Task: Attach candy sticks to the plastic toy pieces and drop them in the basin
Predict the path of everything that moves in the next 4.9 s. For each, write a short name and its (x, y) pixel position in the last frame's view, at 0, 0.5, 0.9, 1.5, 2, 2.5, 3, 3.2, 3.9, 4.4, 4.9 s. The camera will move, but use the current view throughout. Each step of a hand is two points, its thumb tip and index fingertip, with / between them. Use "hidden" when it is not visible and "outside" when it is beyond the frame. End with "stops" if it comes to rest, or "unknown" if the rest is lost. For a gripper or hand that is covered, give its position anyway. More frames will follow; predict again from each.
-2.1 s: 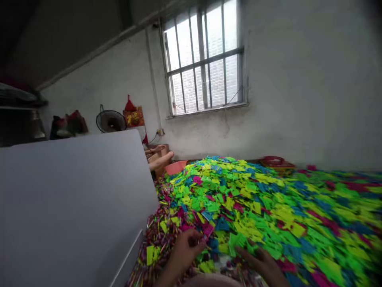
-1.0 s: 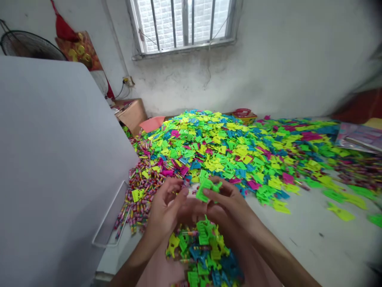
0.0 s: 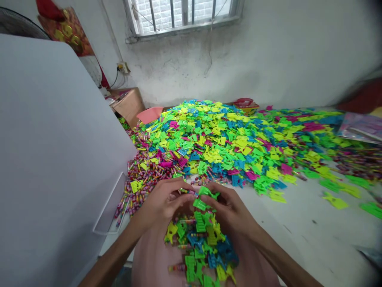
green plastic toy piece: (205, 198) (203, 218) hidden hidden hidden hidden hidden hidden hidden hidden hidden
striped candy stick: (187, 192) (188, 216) hidden hidden hidden hidden hidden hidden hidden hidden hidden
blue plastic toy piece: hidden hidden hidden (203, 165) (204, 186) (205, 196) (204, 215) (204, 215) hidden hidden hidden
striped candy stick: hidden hidden hidden (181, 161) (184, 184) (185, 189) (188, 203) hidden hidden hidden hidden
green plastic toy piece: hidden hidden hidden hidden hidden hidden hidden (204, 168) (202, 167) (208, 172) (211, 182)
striped candy stick: hidden hidden hidden hidden hidden hidden hidden hidden (188, 166) (187, 170) (189, 183)
left hand: (194, 196)/(200, 193) (182, 172)/(183, 174) (184, 177)/(183, 170) (189, 164)/(187, 163) (193, 183)/(193, 179) (196, 193)/(196, 193) (178, 174)/(184, 178) (181, 178)/(180, 179) (195, 174)/(195, 169) (193, 169)/(194, 166) (196, 183)/(197, 179)
right hand: (201, 195)/(201, 198) (208, 176)/(205, 183) (188, 171)/(189, 169) (203, 165)/(203, 165) (204, 186)/(202, 188) (206, 200)/(201, 198) (209, 188)/(207, 199) (211, 171)/(208, 173) (203, 161)/(205, 160) (207, 176)/(208, 179) (206, 182)/(212, 184)

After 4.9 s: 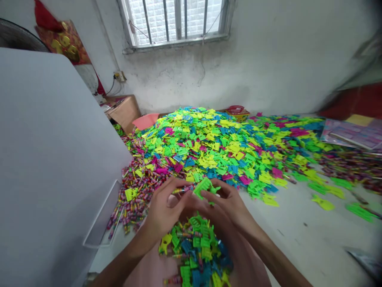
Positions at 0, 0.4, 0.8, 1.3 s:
green plastic toy piece: (205, 189) (203, 195) (202, 196) (199, 199)
left hand: (190, 190)/(191, 186) (192, 197)/(194, 193) (191, 200)/(194, 193) (186, 195)/(190, 192)
right hand: (200, 189)/(205, 191) (201, 198)/(199, 197) (202, 200)/(200, 197) (202, 202)/(197, 198)

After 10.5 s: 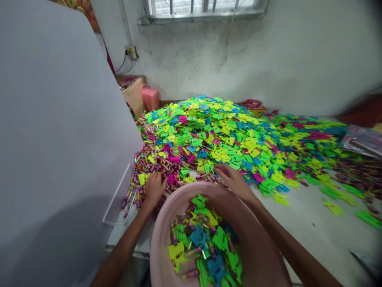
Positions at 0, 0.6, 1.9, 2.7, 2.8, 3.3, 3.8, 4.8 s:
yellow plastic toy piece: hidden (198, 165) (215, 198) (216, 215) (214, 214) hidden hidden hidden
striped candy stick: hidden hidden (196, 193) (203, 207) (201, 207) hidden hidden hidden
green plastic toy piece: hidden hidden hidden hidden hidden hidden (209, 163) (215, 194)
striped candy stick: hidden hidden hidden hidden hidden hidden (171, 163) (197, 187)
left hand: (166, 177)/(163, 176) (171, 174)/(169, 173) (206, 193)/(207, 191) (212, 210)/(209, 214) (210, 212)/(208, 215) (175, 181)/(173, 176) (177, 163)/(174, 163) (208, 187)/(206, 183)
right hand: (217, 170)/(211, 170) (196, 162)/(197, 162) (217, 195)/(210, 186) (216, 211)/(211, 212) (214, 209)/(211, 215) (209, 163)/(209, 160) (212, 153)/(210, 154) (219, 192)/(211, 181)

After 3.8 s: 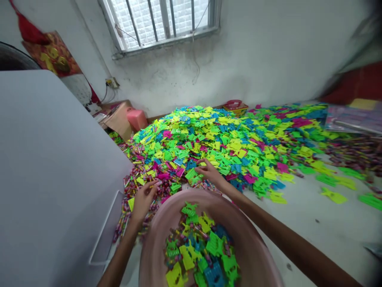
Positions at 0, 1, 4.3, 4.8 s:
green plastic toy piece: (193, 176) (190, 215) hidden hidden
striped candy stick: (155, 185) (170, 211) hidden hidden
magenta plastic toy piece: hidden hidden (160, 177) (175, 182)
left hand: (159, 184)/(159, 183) (177, 210)/(180, 204) (147, 187)/(146, 187) unknown
right hand: (193, 166)/(193, 166) (192, 213)/(187, 200) (161, 175)/(161, 172) (176, 182)/(181, 182)

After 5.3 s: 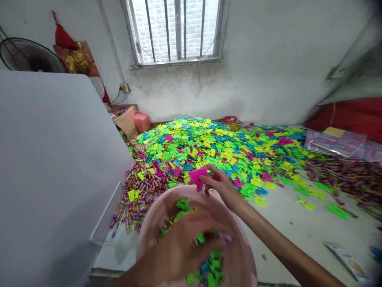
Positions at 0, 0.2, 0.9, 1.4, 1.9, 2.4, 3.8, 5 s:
magenta plastic toy piece: (199, 177) (196, 185) (192, 191) (193, 199) (196, 205) (196, 205) (196, 205) hidden
striped candy stick: (220, 235) (171, 183) (180, 186) (178, 192) hidden hidden hidden hidden
blue plastic toy piece: hidden hidden hidden hidden hidden hidden (200, 158) (200, 198)
striped candy stick: hidden hidden hidden hidden hidden hidden (167, 171) (183, 196)
left hand: (230, 252)/(242, 252) (176, 182)/(177, 178) (181, 189)/(183, 187) (183, 191)/(183, 196) (158, 181)/(159, 183) (156, 196)/(157, 194) (172, 167)/(170, 168) (186, 192)/(185, 187)
right hand: (198, 176)/(199, 175) (193, 181)/(194, 185) (192, 191)/(183, 181) (190, 193)/(185, 193) (203, 177)/(201, 178) (185, 179)/(184, 173) (197, 157)/(198, 155) (197, 196)/(191, 191)

